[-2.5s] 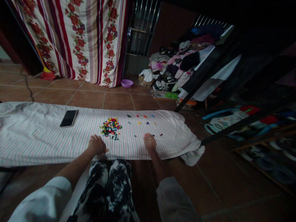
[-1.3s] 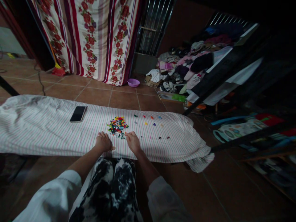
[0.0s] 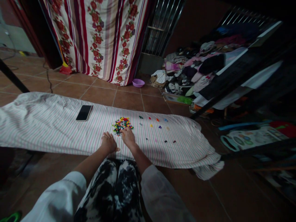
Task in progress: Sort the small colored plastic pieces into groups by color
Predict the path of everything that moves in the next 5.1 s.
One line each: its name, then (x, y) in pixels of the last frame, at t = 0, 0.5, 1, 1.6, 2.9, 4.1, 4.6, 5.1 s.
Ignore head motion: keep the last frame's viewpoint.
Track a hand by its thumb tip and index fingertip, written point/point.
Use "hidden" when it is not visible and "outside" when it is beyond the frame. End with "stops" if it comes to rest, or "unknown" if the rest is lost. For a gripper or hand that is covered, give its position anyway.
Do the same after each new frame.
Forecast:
dark gray plastic piece: hidden hidden (128, 136) (147, 139) stops
light gray plastic piece: hidden hidden hidden hidden hidden hidden (127, 135) (135, 130)
right hand: (122, 133)/(119, 132) (122, 133)/(121, 132) (129, 137)/(128, 135) (150, 142)/(148, 140) (148, 140)/(145, 137) (130, 137)/(126, 136) (129, 136)/(127, 136) (135, 132)/(135, 130)

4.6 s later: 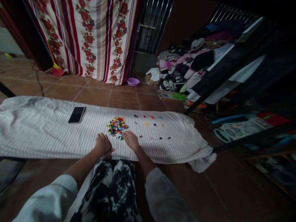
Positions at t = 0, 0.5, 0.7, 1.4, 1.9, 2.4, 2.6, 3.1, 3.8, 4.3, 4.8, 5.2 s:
light gray plastic piece: (122, 134) (130, 129) (137, 124) (138, 122) (136, 123) (136, 123) (136, 123) (136, 123) (136, 123) (136, 123) hidden hidden
light gray plastic piece: hidden hidden hidden hidden hidden hidden hidden hidden (121, 133) (125, 129) (133, 124) (139, 123)
right hand: (124, 136)/(123, 135) (131, 131)/(130, 129) (136, 127)/(135, 125) (139, 123)/(137, 123) (140, 122)/(136, 121) (125, 134)/(122, 134) (123, 135)/(121, 133) (123, 135)/(120, 134) (122, 134)/(120, 134) (126, 130)/(126, 129) (133, 127)/(132, 125) (140, 124)/(138, 123)

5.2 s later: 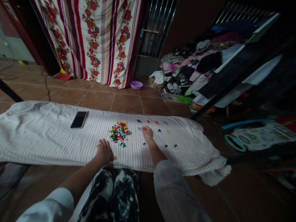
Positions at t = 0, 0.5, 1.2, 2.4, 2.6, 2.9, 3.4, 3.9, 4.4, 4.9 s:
dark gray plastic piece: hidden hidden (127, 133) (143, 140) (144, 143) (144, 144) (143, 143) (144, 143) hidden hidden
right hand: (144, 130)/(141, 128) (143, 130)/(141, 129) (132, 135)/(128, 133) (144, 142)/(141, 140) (146, 144)/(142, 142) (144, 145)/(141, 142) (144, 145)/(141, 141) (131, 143)/(127, 140) (127, 141)/(125, 140) (132, 136)/(130, 136)

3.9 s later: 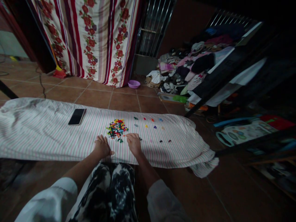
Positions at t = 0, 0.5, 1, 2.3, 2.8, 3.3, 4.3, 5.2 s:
orange plastic piece: hidden hidden (128, 130) (154, 120) stops
red plastic piece: hidden hidden hidden hidden hidden hidden (125, 129) (136, 123)
right hand: (128, 138)/(125, 136) (124, 137)/(122, 137) (130, 133)/(127, 132) (156, 123)/(154, 121) (156, 121)/(155, 120) (156, 120)/(154, 119) (127, 130)/(125, 131) (137, 126)/(134, 125)

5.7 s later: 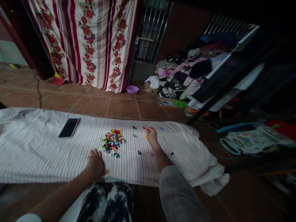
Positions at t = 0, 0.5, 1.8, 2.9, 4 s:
orange plastic piece: hidden hidden hidden (119, 140) (130, 137)
right hand: (148, 131)/(144, 129) (146, 128)/(143, 127) (128, 137)/(124, 137) (120, 144)/(117, 144) (132, 140)/(129, 137)

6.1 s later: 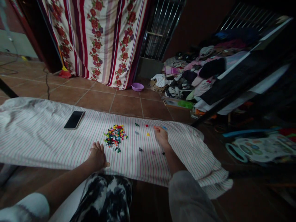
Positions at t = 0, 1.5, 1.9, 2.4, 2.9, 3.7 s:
red plastic piece: hidden (123, 139) (124, 138) (141, 128) (148, 126) (148, 126)
right hand: (157, 130)/(154, 128) (123, 141)/(122, 140) (126, 140)/(123, 139) (142, 132)/(140, 130) (150, 128)/(149, 126) (150, 127)/(149, 126)

